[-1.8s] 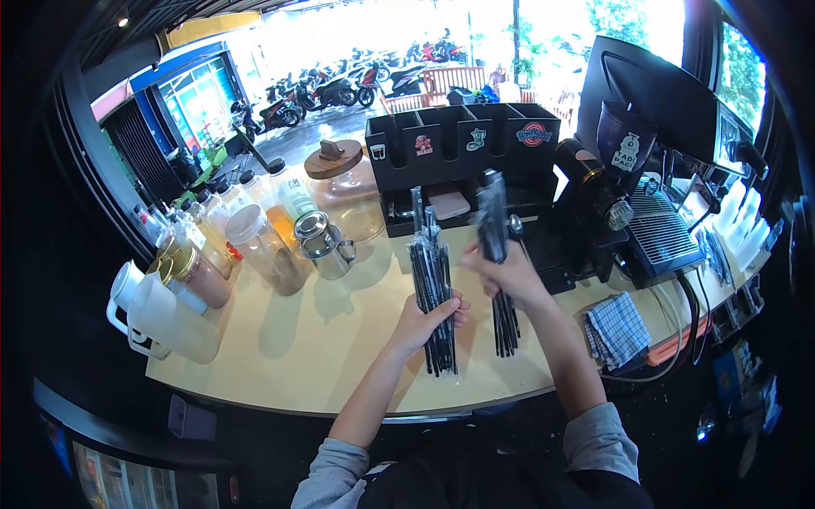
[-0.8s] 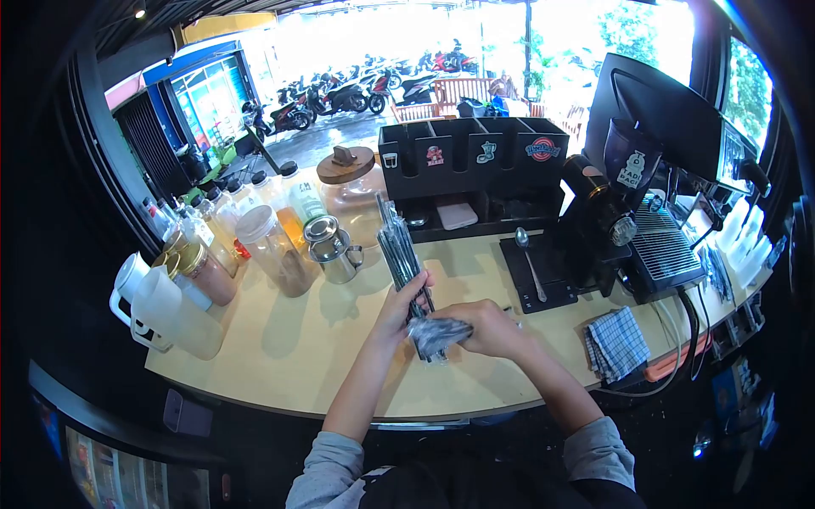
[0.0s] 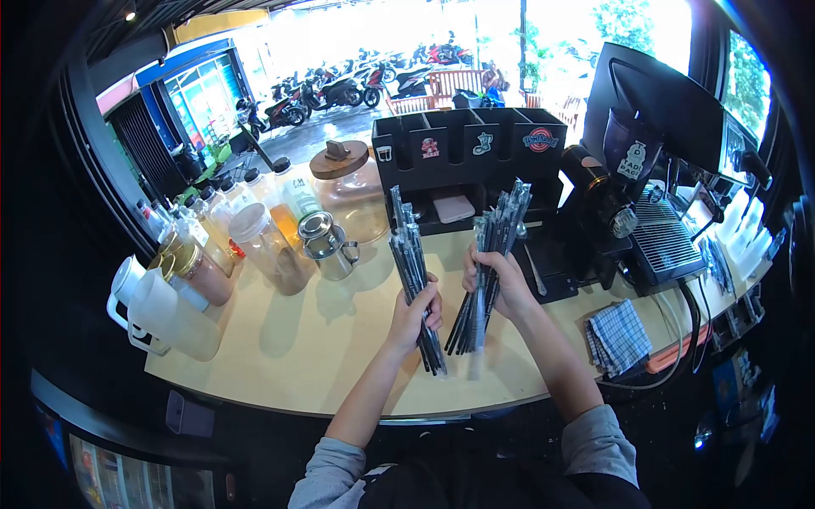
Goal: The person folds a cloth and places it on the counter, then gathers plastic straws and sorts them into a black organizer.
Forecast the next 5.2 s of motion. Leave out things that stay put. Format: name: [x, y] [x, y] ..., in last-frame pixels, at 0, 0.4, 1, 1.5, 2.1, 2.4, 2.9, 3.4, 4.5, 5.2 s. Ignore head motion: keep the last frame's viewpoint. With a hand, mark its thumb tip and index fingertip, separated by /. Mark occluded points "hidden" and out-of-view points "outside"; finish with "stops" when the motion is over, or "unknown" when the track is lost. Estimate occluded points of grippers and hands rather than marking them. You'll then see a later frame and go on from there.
bundle of wrapped black straws: [489, 267] [484, 270] [473, 271] [484, 253] [484, 256] [475, 272] [519, 242] [492, 277] [496, 257] [516, 254]
bundle of wrapped black straws: [416, 286] [423, 286] [425, 286] [418, 286] [412, 287] [423, 289] [391, 289] [415, 265] [431, 290] [418, 287]
left hand: [432, 285]/[435, 282] [435, 283]/[442, 277] [442, 292]/[445, 284] [431, 285]/[434, 278] [425, 284]/[432, 278] [436, 291]/[445, 286] [398, 275]/[403, 274] [421, 258]/[432, 259] [450, 295]/[460, 290] [431, 281]/[441, 276]
right hand: [479, 254]/[475, 257] [468, 259]/[466, 256] [447, 266]/[451, 264] [463, 238]/[466, 239] [480, 229]/[472, 235] [443, 265]/[448, 263] [488, 227]/[487, 227] [461, 290]/[460, 274] [469, 249]/[470, 244] [496, 231]/[499, 233]

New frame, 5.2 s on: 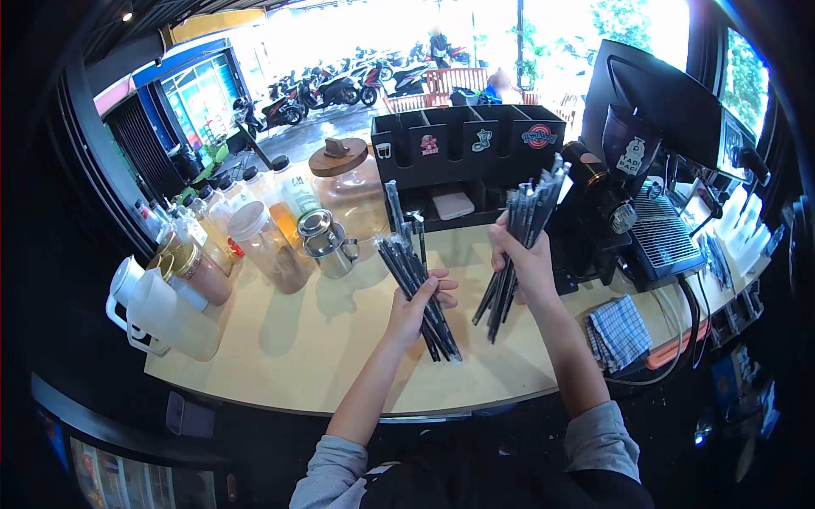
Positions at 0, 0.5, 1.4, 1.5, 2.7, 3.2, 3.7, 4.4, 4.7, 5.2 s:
bundle of wrapped black straws: [517, 249] [490, 262] [502, 257] [489, 269] [496, 264] [515, 251] [491, 260] [510, 250] [501, 254] [544, 219]
bundle of wrapped black straws: [419, 284] [437, 289] [419, 281] [432, 283] [435, 290] [422, 287] [437, 299] [428, 293] [433, 294] [405, 296]
left hand: [431, 277]/[442, 272] [458, 289]/[467, 287] [436, 274]/[447, 279] [453, 284]/[460, 282] [452, 287]/[460, 284] [439, 281]/[449, 272] [455, 302]/[474, 295] [444, 291]/[460, 285] [452, 291]/[466, 291] [416, 270]/[427, 269]
right hand: [497, 226]/[500, 228] [462, 252]/[462, 250] [473, 255]/[477, 249] [453, 273]/[460, 264] [468, 257]/[475, 253] [500, 224]/[503, 229] [460, 262]/[462, 255] [490, 231]/[493, 228] [479, 235]/[477, 230] [529, 194]/[526, 191]

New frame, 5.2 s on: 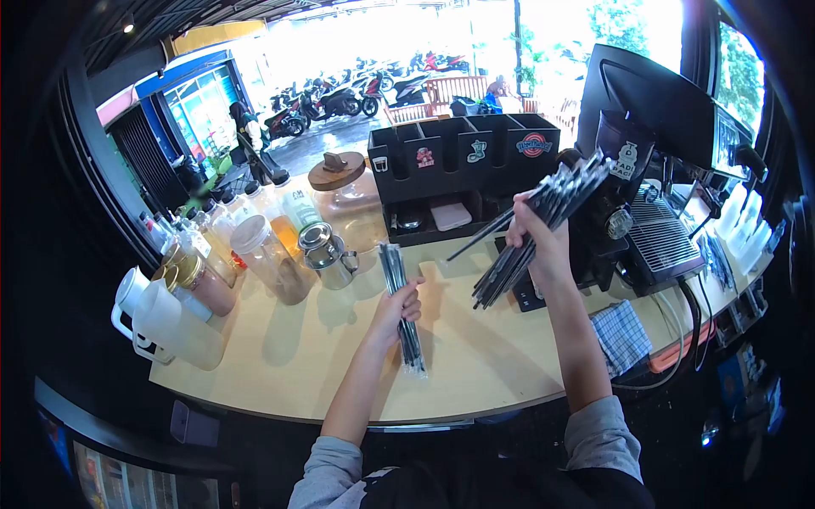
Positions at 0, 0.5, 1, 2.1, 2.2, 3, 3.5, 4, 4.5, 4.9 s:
bundle of wrapped black straws: [535, 229] [480, 271] [489, 258] [508, 252] [516, 249] [491, 271] [459, 309] [485, 265] [483, 273] [530, 249]
bundle of wrapped black straws: [402, 307] [412, 275] [433, 290] [429, 300] [424, 297] [429, 299] [412, 284] [430, 297] [434, 296] [392, 294]
left hand: [412, 281]/[424, 280] [415, 248]/[431, 246] [450, 277]/[460, 278] [446, 287]/[458, 297] [435, 280]/[451, 287] [449, 288]/[462, 293] [417, 259]/[435, 259] [449, 287]/[461, 289] [453, 286]/[463, 294] [394, 268]/[407, 269]
right hand: [519, 205]/[516, 201] [455, 291]/[449, 278] [466, 251]/[473, 250] [479, 244]/[484, 250] [488, 236]/[493, 238] [460, 271]/[463, 267] [443, 319]/[443, 306] [457, 259]/[455, 253] [455, 270]/[458, 266] [499, 242]/[504, 232]

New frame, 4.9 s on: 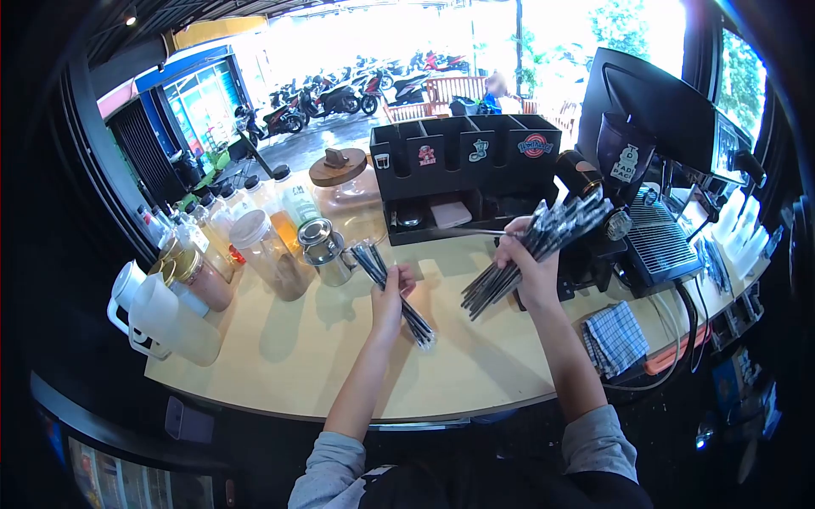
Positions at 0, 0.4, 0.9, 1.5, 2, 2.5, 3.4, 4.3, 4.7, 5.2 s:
bundle of wrapped black straws: [532, 248] [446, 328] [488, 258] [482, 265] [495, 256] [485, 267] stops
bundle of wrapped black straws: [392, 291] [410, 278] [426, 284] [432, 289] [416, 288] [435, 298] [436, 294] [438, 293] [440, 292] [433, 294]
left hand: [394, 265]/[407, 266] [422, 258]/[437, 258] [453, 276]/[456, 273] [442, 274]/[456, 284] [425, 268]/[444, 273] [449, 284]/[463, 305] [444, 279]/[455, 286] [447, 279]/[462, 284] stops
right hand: [502, 240]/[507, 231] [443, 332]/[434, 314] [463, 244]/[464, 235] [454, 262]/[455, 254] [475, 242]/[477, 239] [454, 272]/[458, 262] [456, 268]/[460, 260] [462, 266]/[464, 250] stops

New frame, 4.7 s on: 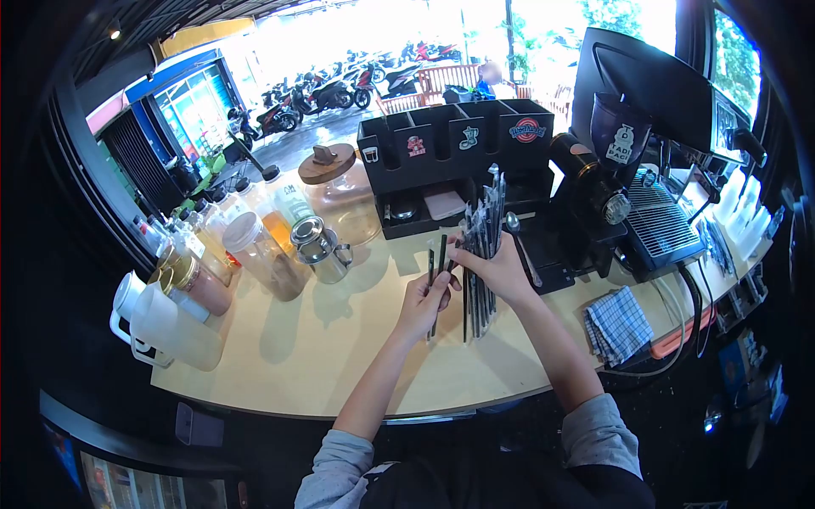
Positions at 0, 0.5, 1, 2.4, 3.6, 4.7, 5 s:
bundle of wrapped black straws: [481, 256] [481, 259] [507, 242] [452, 264] [442, 293] [425, 282] [436, 264]
bundle of wrapped black straws: [434, 285] [427, 288] [408, 299] hidden hidden hidden hidden
left hand: [443, 274]/[457, 277] [440, 270]/[458, 276] [410, 266]/[424, 272] [473, 309]/[451, 258] [466, 292]/[454, 273] [440, 313]/[443, 252] [452, 284]/[440, 266]
right hand: [453, 252]/[460, 247] [452, 256]/[456, 247] [471, 241]/[480, 233] [426, 260]/[435, 250] [418, 265]/[423, 257] [465, 309]/[466, 294] [454, 277]/[448, 219]

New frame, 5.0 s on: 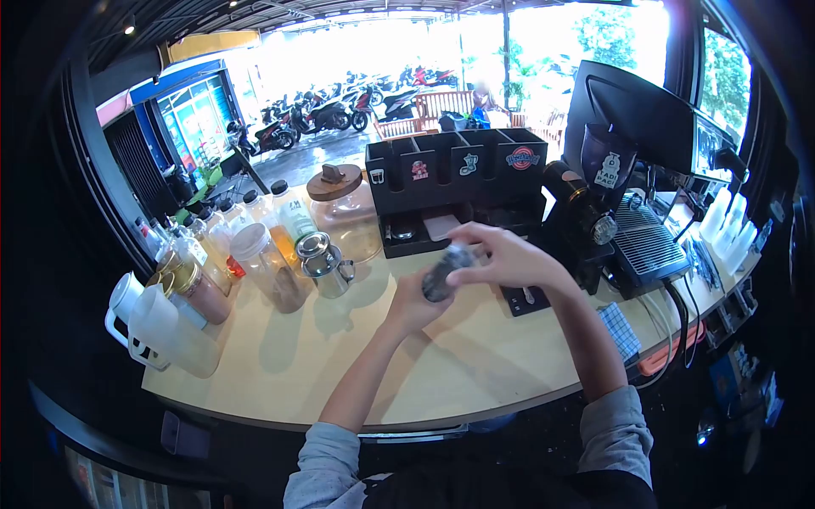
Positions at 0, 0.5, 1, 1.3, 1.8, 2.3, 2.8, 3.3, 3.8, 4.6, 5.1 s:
bundle of wrapped black straws: [442, 276] [420, 280] [441, 271] [469, 235] [540, 68] [521, 101] [506, 117] [510, 115] [518, 121] [518, 121] hidden
left hand: [452, 298]/[441, 281] [448, 294]/[442, 293] [460, 298]/[451, 286] [486, 282]/[472, 245] [500, 142]/[487, 121] [503, 159]/[494, 138] [501, 164]/[496, 142] [501, 162]/[493, 134] [471, 166]/[461, 136] [423, 495]/[423, 481] [454, 499]/[447, 497]
right hand: [459, 287]/[453, 237] [424, 328]/[436, 283] [422, 293]/[439, 239] [448, 238]/[456, 222] [528, 49]/[537, 44] [509, 99]/[517, 95] [494, 125]/[510, 111] [499, 126]/[527, 109] [477, 162]/[488, 128] [506, 508]/[512, 503] outside

